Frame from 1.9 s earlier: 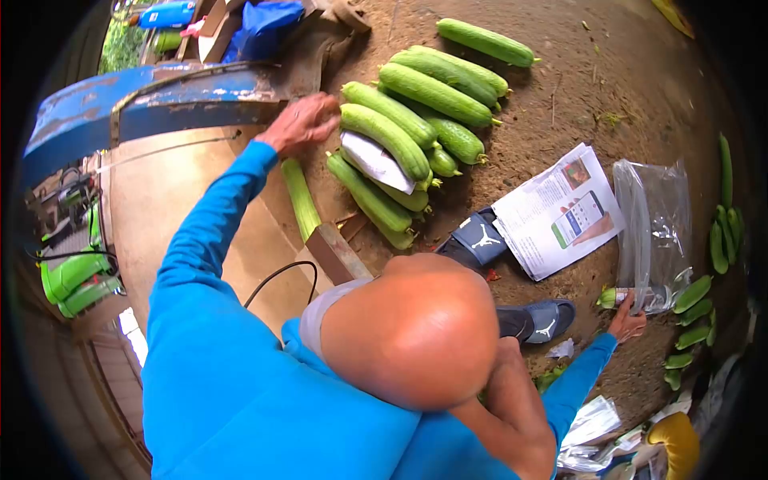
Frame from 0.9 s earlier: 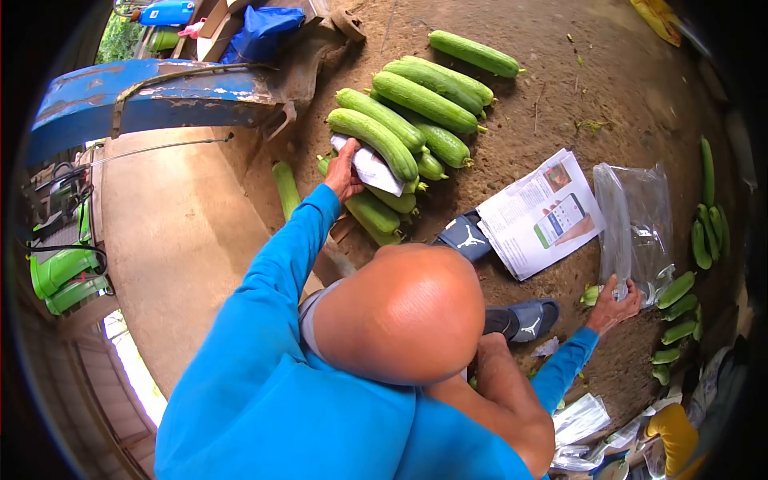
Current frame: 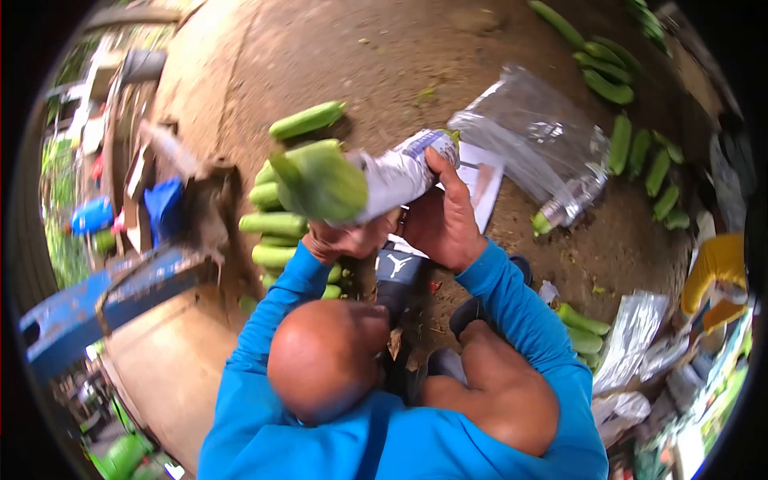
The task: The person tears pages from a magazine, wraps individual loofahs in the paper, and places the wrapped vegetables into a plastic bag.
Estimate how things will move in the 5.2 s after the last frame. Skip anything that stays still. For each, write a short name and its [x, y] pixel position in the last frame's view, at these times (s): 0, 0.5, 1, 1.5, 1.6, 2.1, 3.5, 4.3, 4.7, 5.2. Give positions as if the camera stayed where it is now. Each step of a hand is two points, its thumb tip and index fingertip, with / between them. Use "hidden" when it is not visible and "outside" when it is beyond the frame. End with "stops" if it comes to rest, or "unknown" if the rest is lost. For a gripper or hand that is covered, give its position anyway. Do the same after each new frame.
curved loofah wrapped in white paper: [378, 180] [498, 207] [502, 206] [512, 213] [526, 207] [523, 188] [552, 174] [556, 171] [555, 170] [540, 183]
clear plastic bag: [534, 138] [534, 138] [534, 138] [538, 137] [542, 136] [548, 135] [551, 136] [547, 133] stops
left hand: [382, 214]/[366, 168] [465, 231]/[478, 199] [496, 228]/[491, 205] [509, 228]/[495, 208] [528, 219]/[513, 204] [529, 197]/[512, 187] [556, 182]/[552, 177] [554, 185]/[542, 176] [560, 189]/[545, 177] [556, 189]/[547, 182]
right hand: [436, 147]/[389, 163] [488, 194]/[490, 188] [507, 198]/[497, 195] [568, 190]/[576, 183] [573, 187]/[581, 183] [577, 181]/[582, 182] [566, 190]/[579, 183] [563, 188]/[576, 181] [564, 187]/[576, 180] [570, 190]/[576, 184]

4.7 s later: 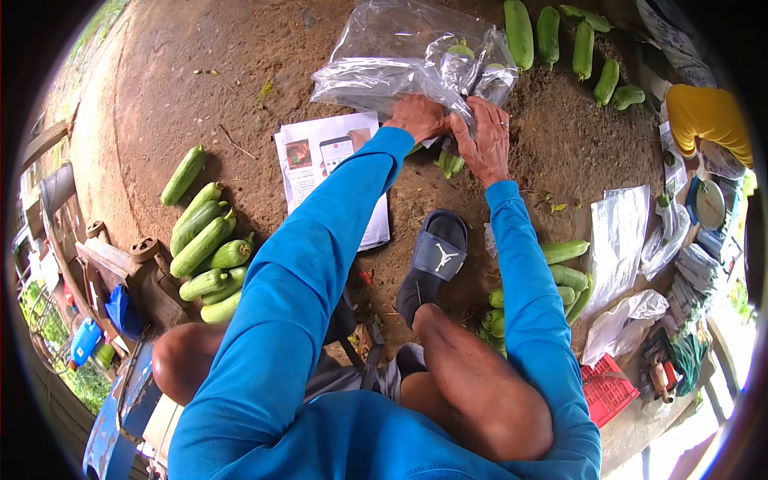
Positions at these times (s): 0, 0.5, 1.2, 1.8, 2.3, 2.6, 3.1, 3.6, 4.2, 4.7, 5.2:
curved loofah wrapped in white paper: [444, 96] [424, 121] [221, 119] [216, 147] stops
clear plastic bag: [412, 58] [408, 58] [413, 67] [415, 77] stops
magazine page with smartphone picture: [326, 162] [326, 162] [326, 162] [326, 162] [326, 162] [326, 162] [330, 179] [323, 178] [332, 176] stops
left hand: [456, 117]/[436, 109] [442, 122]/[436, 115] [235, 114]/[218, 120] [251, 228]/[251, 219] [287, 249]/[286, 244] [292, 242]/[294, 242] [295, 233]/[299, 249] [277, 230]/[291, 241] [279, 225]/[313, 240] [282, 230]/[310, 242] [284, 231]/[308, 238]
right hand: [452, 115]/[468, 99] [462, 115]/[470, 103] [457, 113]/[468, 99] [335, 246]/[325, 217] [339, 247]/[325, 217] [340, 247]/[325, 218] [327, 248]/[321, 218] [311, 240]/[315, 230] [315, 245]/[323, 227] [320, 262]/[320, 235] [317, 261]/[323, 235]

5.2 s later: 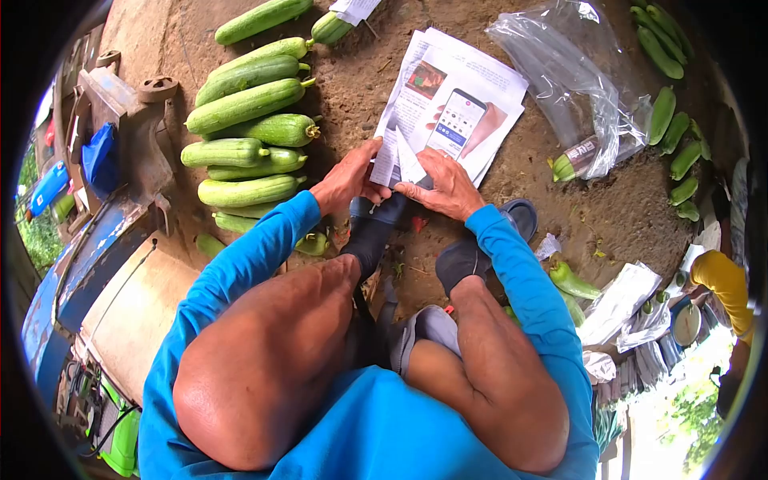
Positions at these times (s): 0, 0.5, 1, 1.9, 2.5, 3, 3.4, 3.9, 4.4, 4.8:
short green loofah: [223, 152] [223, 152] [223, 152] [225, 150] [190, 127] [452, 149] [446, 154] [452, 130] [459, 117] [476, 90]
magazine page with smartphone picture: [456, 108] [444, 111] [443, 115] [444, 112] [456, 112] [471, 117] [472, 117] [481, 119] [484, 117] [478, 90]
left hand: [378, 136]/[392, 156] [371, 153]/[361, 155] [199, 156]/[204, 162] [214, 129]/[228, 142] [211, 149]/[208, 121] [413, 153]/[441, 123] [412, 150]/[447, 123] [431, 162]/[458, 130] [456, 135]/[481, 101] [452, 127]/[485, 103]
right hand: [400, 188]/[415, 162] [405, 161]/[419, 159] [394, 182]/[398, 170] [409, 184]/[410, 176] [420, 180]/[422, 170] [427, 184]/[433, 181] [435, 176]/[439, 167] [457, 138]/[462, 131] [459, 159]/[486, 123] [487, 120]/[511, 94]

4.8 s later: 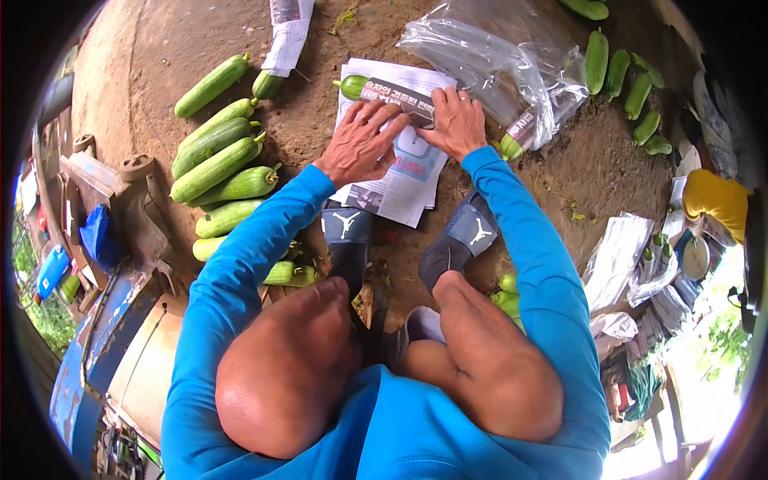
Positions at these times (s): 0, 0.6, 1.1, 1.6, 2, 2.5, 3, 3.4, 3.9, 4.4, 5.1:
clear plastic bag: [502, 62] [502, 62] [505, 52] [510, 51] [495, 48] [504, 71] stops
short green loofah: [402, 102] [447, 179] [461, 130] [511, 101] [518, 101] stops
light green loofah: [216, 168] [216, 168] [216, 168] [216, 168] [216, 168] [216, 168] [221, 166] [316, 165] [408, 185] [408, 144] [408, 112]
magazine page with smartphone picture: [402, 102] [448, 179] [472, 124] [520, 93] [525, 89] [527, 98] stops
blue Fortune magazine cover page: [402, 162] [402, 162] [402, 162] [402, 162] [402, 162] [402, 162] [402, 162] [399, 153] [411, 148] [404, 135] [406, 111]
left hand: [387, 143]/[408, 113] [403, 183]/[441, 140] [477, 126]/[474, 124] [512, 101]/[505, 100] [492, 122]/[482, 116] [230, 161]/[220, 135] [212, 190]/[200, 157] [300, 199]/[300, 152] [398, 193]/[408, 164] [418, 177]/[418, 142] [402, 145]/[401, 144]
right hand: [422, 126]/[436, 95] [480, 160]/[460, 168] [538, 107]/[550, 97] [529, 115]/[548, 100] [518, 110]/[543, 95] [398, 201]/[405, 161] [387, 216]/[387, 185] [397, 213]/[399, 207] [418, 209]/[418, 202] [432, 137]/[437, 125] [417, 138]/[432, 117]

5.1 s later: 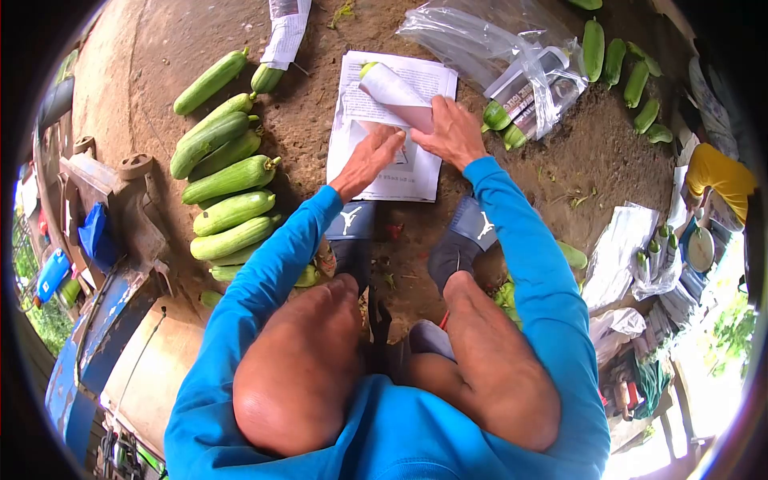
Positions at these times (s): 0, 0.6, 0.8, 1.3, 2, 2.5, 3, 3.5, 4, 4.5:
clear plastic bag: [504, 58] [504, 58] [504, 58] [521, 43] [487, 31] [500, 60] stops
light green loofah: [408, 102] [440, 126] [441, 109] [504, 69] stops
long green loofah: [229, 179] [229, 179] [229, 179] [229, 179] [229, 179] [229, 179] [236, 182] [239, 177] [294, 163] [381, 133]
blue Fortune magazine cover page: [406, 100] [444, 118] [443, 109] [511, 61] stops
left hand: [402, 132]/[402, 133] [455, 123]/[446, 123] [458, 113]/[429, 97] [507, 74]/[505, 64] [320, 91]/[323, 76] [183, 181]/[177, 156] [213, 201]/[204, 171] [218, 207]/[197, 174] [263, 194]/[251, 165] [356, 148]/[345, 119]
right hand: [418, 127]/[432, 106] [476, 141]/[463, 135] [523, 82]/[549, 71] [522, 77]/[536, 68] [482, 64]/[502, 45] [391, 211]/[380, 167] [395, 197]/[392, 170] [385, 192]/[388, 161] [385, 186]/[384, 156] [387, 192]/[385, 166]

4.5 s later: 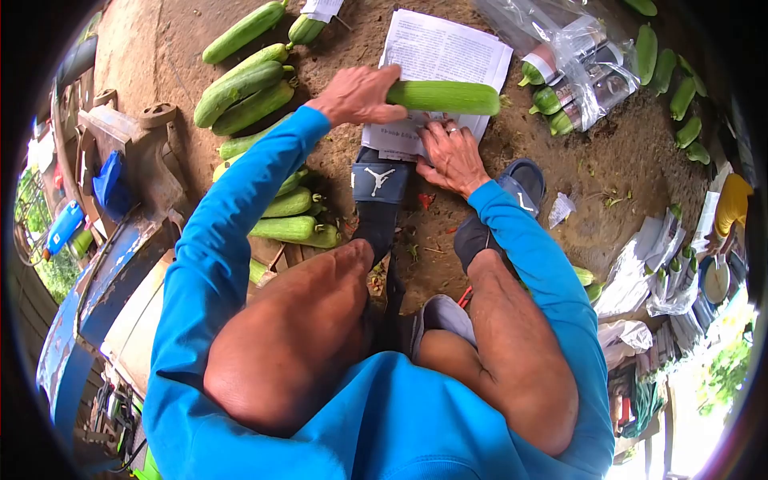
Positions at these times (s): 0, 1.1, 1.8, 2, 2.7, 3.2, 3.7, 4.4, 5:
long green loofah: [426, 96] [436, 63] [436, 63] [439, 63] [431, 107] [419, 104] [430, 85] [433, 56] [508, 123]
white magazine page with text and hand photo: [438, 84] [440, 93] [438, 89] [438, 88] [442, 84] [440, 83] [438, 79] [432, 58] [506, 130]
left hand: [397, 108]/[388, 77] [377, 120]/[376, 110] [391, 77]/[388, 65] [408, 68]/[412, 40] [395, 110]/[414, 80] [396, 104]/[403, 77] [446, 99]/[438, 73] [423, 89]/[440, 61] [445, 120]/[487, 73]
right hand: [424, 159]/[425, 132] [428, 139]/[436, 129] [430, 128]/[437, 130] [428, 132]/[433, 127] [431, 146]/[439, 140] [435, 121]/[444, 117] [459, 81]/[468, 73] [451, 84]/[466, 58] [519, 105]/[480, 139]

